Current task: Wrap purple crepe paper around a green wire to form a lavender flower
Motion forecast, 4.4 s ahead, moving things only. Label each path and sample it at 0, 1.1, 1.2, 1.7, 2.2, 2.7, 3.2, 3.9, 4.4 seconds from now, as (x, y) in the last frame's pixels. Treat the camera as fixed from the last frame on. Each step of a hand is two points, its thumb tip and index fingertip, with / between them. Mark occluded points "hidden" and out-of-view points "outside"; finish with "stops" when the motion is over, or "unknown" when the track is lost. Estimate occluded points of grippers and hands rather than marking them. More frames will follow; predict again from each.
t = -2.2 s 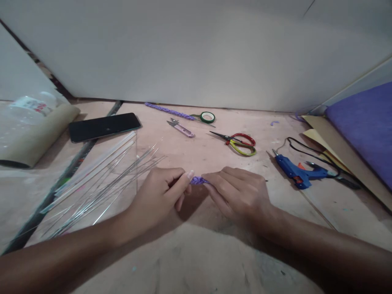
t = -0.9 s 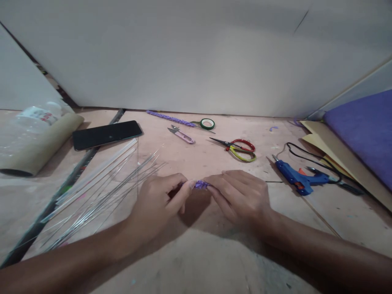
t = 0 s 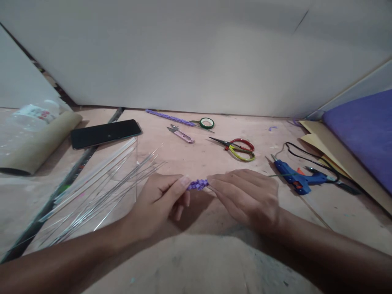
purple crepe paper flower on green wire: (198, 185) (198, 187) (198, 186) (200, 214) (213, 242) (213, 238) (203, 214) (200, 205) (206, 217)
left hand: (191, 175)/(186, 207) (213, 203)/(204, 214) (207, 199)/(202, 216) (200, 225)/(186, 236) (205, 257)/(195, 257) (204, 254)/(195, 255) (203, 222)/(190, 235) (205, 208)/(197, 224) (212, 226)/(201, 238)
right hand: (215, 187)/(210, 185) (203, 200)/(212, 204) (205, 205)/(210, 205) (163, 142)/(162, 132) (131, 136)/(113, 119) (128, 137)/(116, 121) (126, 136)/(114, 120) (203, 201)/(204, 204) (212, 214)/(217, 218)

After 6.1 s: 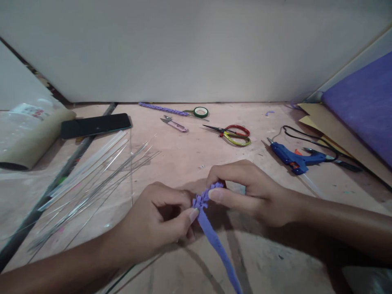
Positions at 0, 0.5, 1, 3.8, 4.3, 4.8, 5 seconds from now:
purple crepe paper flower on green wire: (201, 202) (200, 202) (202, 209) (212, 189) (221, 190) outside (179, 285)
left hand: (201, 213)/(186, 243) (206, 215)/(196, 242) (195, 215)/(194, 205) unknown
right hand: (207, 194)/(218, 204) (205, 197)/(197, 197) (207, 200)/(202, 202) (219, 171)/(214, 171) (218, 191)/(221, 188) (218, 271)/(214, 249) (202, 286)/(201, 270)

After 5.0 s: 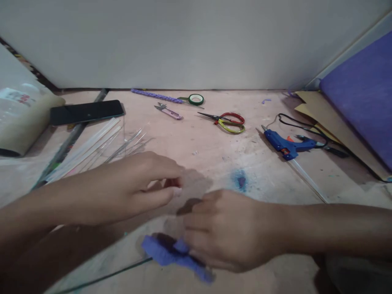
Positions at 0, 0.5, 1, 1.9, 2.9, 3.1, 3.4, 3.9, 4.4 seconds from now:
purple crepe paper flower on green wire: (168, 253) (192, 157) (206, 154) (195, 155) (200, 172) (203, 166) (210, 165) (210, 156) (210, 154)
left hand: (180, 187)/(169, 203) (169, 174)/(160, 179) unknown
right hand: (190, 254)/(190, 242) (206, 139)/(225, 157) (201, 137)/(230, 164) (194, 158)/(199, 152) (189, 169)/(200, 176) (195, 162)/(202, 172) (197, 154)/(201, 164) (201, 162)/(200, 166) (198, 162)/(200, 164)

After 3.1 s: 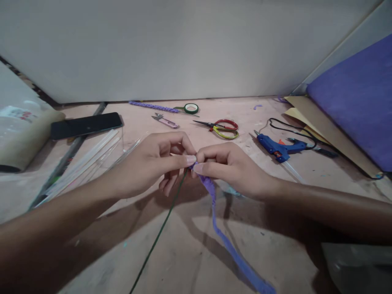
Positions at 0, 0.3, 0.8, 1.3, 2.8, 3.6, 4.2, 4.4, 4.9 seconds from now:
purple crepe paper flower on green wire: (198, 174) (205, 172) (205, 163) (204, 162) (200, 164) (199, 166) (199, 165) (200, 165) (193, 165)
left hand: (201, 163)/(193, 165) (195, 161)/(182, 160) (204, 166)/(189, 164) (184, 165)/(192, 166) (187, 167)/(190, 173) (190, 169)/(189, 169) (189, 168)/(181, 177) (192, 167)/(178, 177) (184, 162)/(173, 177)
right hand: (191, 170)/(198, 180) (192, 162)/(197, 171) (197, 170)/(197, 173) (193, 169)/(196, 172) (197, 164)/(203, 177) (197, 171)/(196, 177) (201, 171)/(197, 173) (201, 169)/(197, 172) (199, 169)/(193, 170)

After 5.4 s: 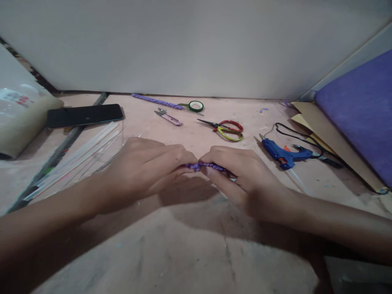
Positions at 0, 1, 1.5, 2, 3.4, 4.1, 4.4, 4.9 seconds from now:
purple crepe paper flower on green wire: (198, 167) (197, 166) (199, 169) (197, 166) (197, 165) (196, 155) (195, 149) (184, 176)
right hand: (206, 169)/(201, 177) (210, 170)/(202, 173) (209, 170)/(206, 177) (210, 169)/(203, 170) (197, 167)/(194, 181) (197, 155)/(203, 169) (195, 164)/(204, 180) (292, 150)/(282, 148)

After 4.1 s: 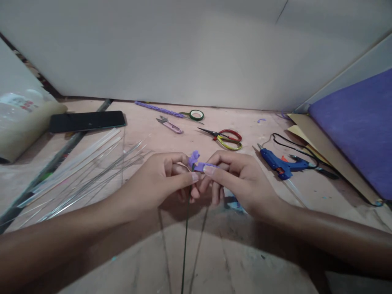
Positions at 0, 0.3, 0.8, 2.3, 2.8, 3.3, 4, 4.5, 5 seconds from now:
purple crepe paper flower on green wire: (197, 165) (197, 159) (185, 185) (186, 189) (197, 186) (192, 200) (204, 210) (201, 189) (198, 185)
blue hot glue gun: (279, 164) (279, 164) (280, 164) (266, 169) (266, 169) (270, 165) (268, 161) (243, 164) (230, 163)
left hand: (208, 182)/(198, 182) (193, 165)/(186, 171) (177, 175)/(174, 179) (184, 194)/(195, 186) (187, 184)/(197, 185) (192, 184)/(193, 186) (220, 241)/(201, 195) (188, 233)/(200, 190) (182, 228)/(201, 190)
right hand: (199, 166)/(204, 179) (197, 174)/(205, 190) (290, 160)/(280, 158) (188, 215)/(170, 213) (206, 217)/(214, 220) (281, 165)/(271, 159) (260, 170)/(259, 160) (237, 175)/(236, 169) (231, 179)/(227, 172)

